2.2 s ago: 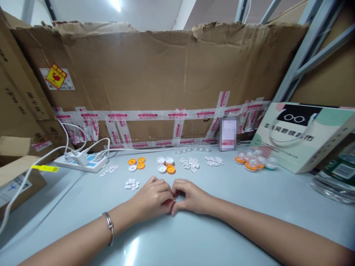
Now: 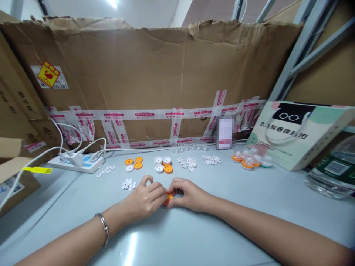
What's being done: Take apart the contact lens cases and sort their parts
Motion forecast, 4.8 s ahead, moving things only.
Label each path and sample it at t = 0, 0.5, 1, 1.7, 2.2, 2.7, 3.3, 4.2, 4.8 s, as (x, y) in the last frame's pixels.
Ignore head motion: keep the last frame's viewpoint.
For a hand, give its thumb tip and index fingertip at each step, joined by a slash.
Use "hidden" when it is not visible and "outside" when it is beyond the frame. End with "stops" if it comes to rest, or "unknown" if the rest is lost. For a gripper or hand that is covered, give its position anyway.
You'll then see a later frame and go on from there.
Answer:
orange round case base: (169, 199) (169, 198) (169, 198) (165, 198) (165, 198) (168, 183) (129, 167) stops
orange round case lid: (237, 159) (237, 159) (237, 159) (237, 159) (237, 159) (237, 159) (237, 159) (237, 159) (229, 157)
left hand: (165, 196)/(166, 199) (166, 196)/(165, 200) (167, 196)/(162, 202) (144, 183)/(145, 185) (104, 183)/(103, 187) (145, 175)/(147, 176) (135, 164)/(136, 167) (161, 198)/(171, 192) (149, 184)/(156, 187)
right hand: (167, 210)/(168, 199) (167, 209)/(169, 199) (166, 208)/(169, 199) (164, 210)/(165, 199) (165, 207)/(165, 198) (170, 192)/(166, 180) (177, 174)/(172, 163) (232, 150)/(232, 151) (230, 153)/(227, 153)

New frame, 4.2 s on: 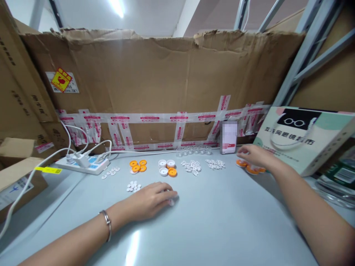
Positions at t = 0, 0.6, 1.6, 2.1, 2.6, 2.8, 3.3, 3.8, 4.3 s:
orange round case lid: (242, 163) (234, 162) (190, 194) (174, 198) (174, 196) (173, 195) stops
clear plastic case cup: hidden hidden (191, 187) (179, 191) (176, 189) (177, 189) (176, 188) (175, 191) (175, 192)
white round case base: hidden hidden (187, 199) (170, 200) hidden hidden hidden hidden hidden
left hand: (168, 201)/(177, 196) (156, 186)/(163, 190) (123, 172)/(120, 172) (180, 204)/(175, 201) (179, 202)/(178, 198) (179, 201)/(177, 196) (179, 202)/(178, 196) (179, 202)/(178, 194) (179, 204)/(179, 197)
right hand: (237, 155)/(237, 155) (235, 158)/(232, 157) (189, 189)/(185, 182) (172, 195)/(177, 190) (177, 202)/(171, 178) (175, 197)/(172, 177) (172, 197)/(172, 182) (172, 197)/(171, 187) (173, 200)/(172, 187)

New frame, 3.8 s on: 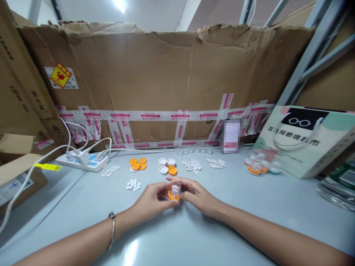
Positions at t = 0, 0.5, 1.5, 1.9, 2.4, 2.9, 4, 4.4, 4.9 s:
clear plastic case cup: (175, 190) (176, 191) (177, 193) (184, 182) (217, 152) (214, 152) stops
white round case base: hidden hidden hidden (172, 203) (171, 204) (172, 202) (171, 196) (173, 202) (175, 209)
white lens basket holder: (175, 190) (176, 191) (177, 193) (176, 194) (176, 194) (176, 193) (178, 186) (197, 169) (190, 166)
left hand: (180, 202)/(179, 193) (179, 203)/(179, 196) (174, 207)/(179, 198) (177, 206)/(178, 199) (177, 208)/(178, 200) (178, 207)/(178, 199) (180, 199)/(182, 195) (175, 201)/(177, 193) (177, 215)/(180, 200)
right hand: (173, 196)/(171, 186) (173, 199)/(172, 186) (176, 203)/(172, 192) (181, 185)/(180, 176) (213, 154)/(216, 151) (208, 152)/(215, 145) (180, 188)/(174, 192) (197, 169)/(190, 163) (190, 167)/(188, 160)

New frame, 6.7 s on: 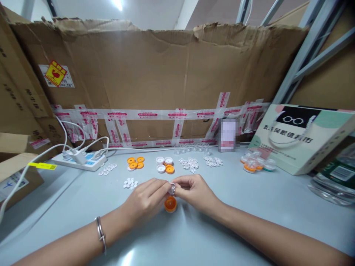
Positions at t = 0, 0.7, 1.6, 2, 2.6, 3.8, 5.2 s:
white lens basket holder: (172, 189) (169, 189) (163, 175) (167, 177) (168, 178) (170, 185) (164, 178)
left hand: (167, 192)/(174, 189) (166, 189)/(172, 184) (161, 176)/(159, 169) (165, 181)/(167, 176) (166, 186)/(171, 177) (162, 192)/(172, 182) (163, 184)/(168, 176)
right hand: (171, 190)/(165, 192) (172, 182)/(175, 186) (177, 170)/(175, 171) (169, 182)/(166, 178) (169, 184)/(167, 182) (170, 185)/(163, 191) (175, 170)/(174, 173)

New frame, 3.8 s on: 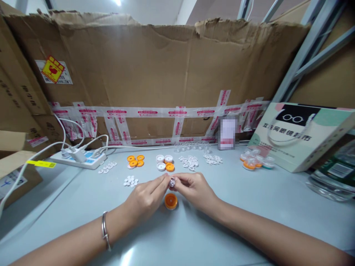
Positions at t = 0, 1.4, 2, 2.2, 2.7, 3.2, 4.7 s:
orange round case lid: (171, 200) (171, 200) (171, 200) (171, 200) (172, 201) (174, 180) (170, 165)
white lens basket holder: (172, 183) (166, 176) hidden hidden hidden hidden hidden
left hand: (163, 189)/(174, 179) (164, 181)/(170, 173) (162, 184)/(169, 174) (161, 184)/(168, 176) (173, 218)/(168, 198) (170, 209)/(169, 198) (171, 202)/(171, 201)
right hand: (172, 182)/(165, 188) (176, 167)/(176, 171) (212, 153)/(210, 154) (217, 157)/(216, 158) (182, 187)/(183, 176) (174, 189)/(171, 181) (171, 215)/(171, 198)

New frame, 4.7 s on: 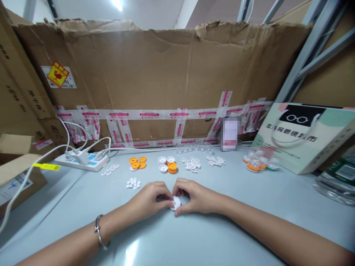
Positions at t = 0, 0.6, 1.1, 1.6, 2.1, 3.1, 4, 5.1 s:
left hand: (175, 205)/(174, 204) (163, 198)/(165, 202) unknown

